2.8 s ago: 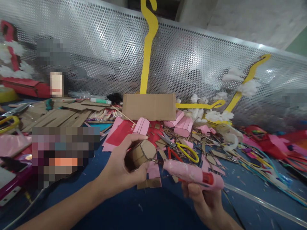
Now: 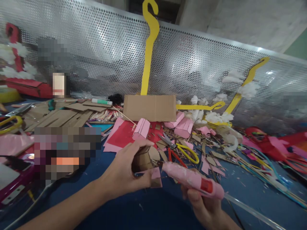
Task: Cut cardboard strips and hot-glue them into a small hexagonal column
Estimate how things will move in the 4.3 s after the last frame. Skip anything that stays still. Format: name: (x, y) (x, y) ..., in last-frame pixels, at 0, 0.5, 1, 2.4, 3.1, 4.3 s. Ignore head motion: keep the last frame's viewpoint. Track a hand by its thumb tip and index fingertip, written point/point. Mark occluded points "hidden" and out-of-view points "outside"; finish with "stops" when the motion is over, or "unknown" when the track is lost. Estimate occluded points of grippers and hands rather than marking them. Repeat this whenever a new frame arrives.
hexagonal cardboard column: (146, 158) (145, 157) (141, 163) (145, 154) stops
pink hot glue gun: (193, 180) (192, 178) (196, 172) (192, 179) (192, 175) (189, 169)
left hand: (155, 174)/(153, 147) (153, 172)/(152, 145) (145, 156)/(149, 141) (150, 162)/(151, 144) (151, 160)/(152, 144) (152, 162)/(153, 142)
right hand: (188, 193)/(182, 190) (187, 188)/(183, 190) (192, 183)/(187, 191) (187, 192)/(183, 189) (188, 186)/(182, 189) (188, 177)/(186, 193)

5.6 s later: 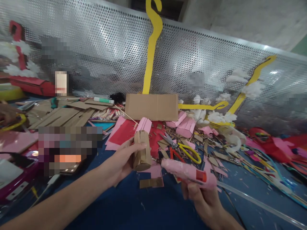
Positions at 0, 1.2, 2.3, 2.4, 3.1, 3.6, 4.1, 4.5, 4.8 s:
hexagonal cardboard column: (142, 151) (144, 153) (142, 154) stops
pink hot glue gun: (189, 172) (189, 166) (181, 169) (181, 168) (190, 153) (187, 156) stops
left hand: (147, 144)/(146, 137) (149, 142)/(147, 134) (148, 141)/(149, 137) (147, 141)/(150, 136) (144, 144)/(148, 135) (138, 147)/(143, 130) (138, 144)/(144, 130) (139, 150)/(147, 134) (144, 155)/(149, 138)
right hand: (190, 183)/(185, 195) (190, 172)/(188, 193) (179, 177)/(183, 193) (179, 177)/(184, 194) (189, 158)/(190, 183) (187, 162)/(188, 186) stops

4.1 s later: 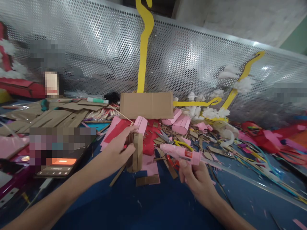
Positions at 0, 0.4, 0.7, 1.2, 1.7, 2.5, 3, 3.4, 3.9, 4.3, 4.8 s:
hexagonal cardboard column: (136, 153) (136, 154) (137, 154) (137, 154) (138, 155) (140, 157) (140, 157) (140, 157) stops
pink hot glue gun: (181, 153) (180, 154) (179, 153) (179, 154) (178, 155) (174, 160) (174, 161) (173, 163) (171, 164) (172, 164) (179, 167)
left hand: (133, 143)/(139, 129) (134, 149)/(142, 133) (138, 154)/(144, 137) (141, 155)/(143, 139) (139, 155)/(142, 139) (145, 157)/(145, 142) (146, 158)/(145, 142) (147, 157)/(143, 143) (143, 156)/(143, 143) (139, 157)/(144, 142) (137, 158)/(146, 139)
right hand: (180, 159)/(182, 181) (179, 159)/(182, 181) (180, 160)/(182, 182) (178, 160)/(181, 182) (178, 160)/(181, 182) (173, 166)/(178, 184) (171, 169)/(177, 185) (170, 171)/(167, 178) (169, 172)/(168, 179) (169, 173)/(161, 168) (176, 175)/(176, 187)

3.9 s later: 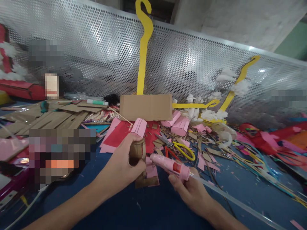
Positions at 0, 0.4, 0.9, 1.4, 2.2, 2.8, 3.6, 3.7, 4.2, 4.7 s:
hexagonal cardboard column: (138, 157) (137, 157) (138, 157) (138, 157) (139, 157) (138, 161) (138, 160) (138, 160) (143, 149) (144, 148)
pink hot glue gun: (170, 166) (171, 166) (178, 169) (173, 170) (172, 169) (172, 169) (181, 161) (180, 161) (190, 165) (190, 165)
left hand: (142, 158)/(142, 145) (139, 159)/(143, 143) (136, 160)/(145, 141) (138, 161)/(145, 140) (138, 162)/(147, 140) (137, 158)/(148, 142) (144, 150)/(145, 142) (146, 151)/(146, 142) (149, 158)/(149, 137) (147, 157)/(149, 137)
right hand: (168, 174)/(167, 180) (168, 174)/(161, 169) (175, 177)/(175, 188) (171, 177)/(176, 190) (170, 176)/(173, 189) (170, 174)/(169, 184) (177, 168)/(182, 186) (177, 168)/(182, 186) (185, 172)/(184, 187) (186, 173)/(185, 189)

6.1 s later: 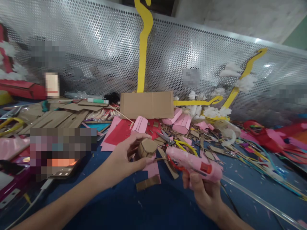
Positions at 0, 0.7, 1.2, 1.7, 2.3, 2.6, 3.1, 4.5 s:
pink hot glue gun: (194, 164) (194, 163) (192, 165) (192, 166) (191, 169) stops
left hand: (153, 159)/(151, 141) (151, 156)/(150, 141) (151, 155)/(150, 137) (148, 154)/(149, 136) stops
right hand: (190, 172)/(186, 186) (191, 169)/(188, 187) (191, 174)/(187, 188) (189, 175)/(187, 188) (187, 182)/(180, 182) (187, 182)/(180, 181) (187, 182)/(181, 184) (189, 175)/(183, 186)

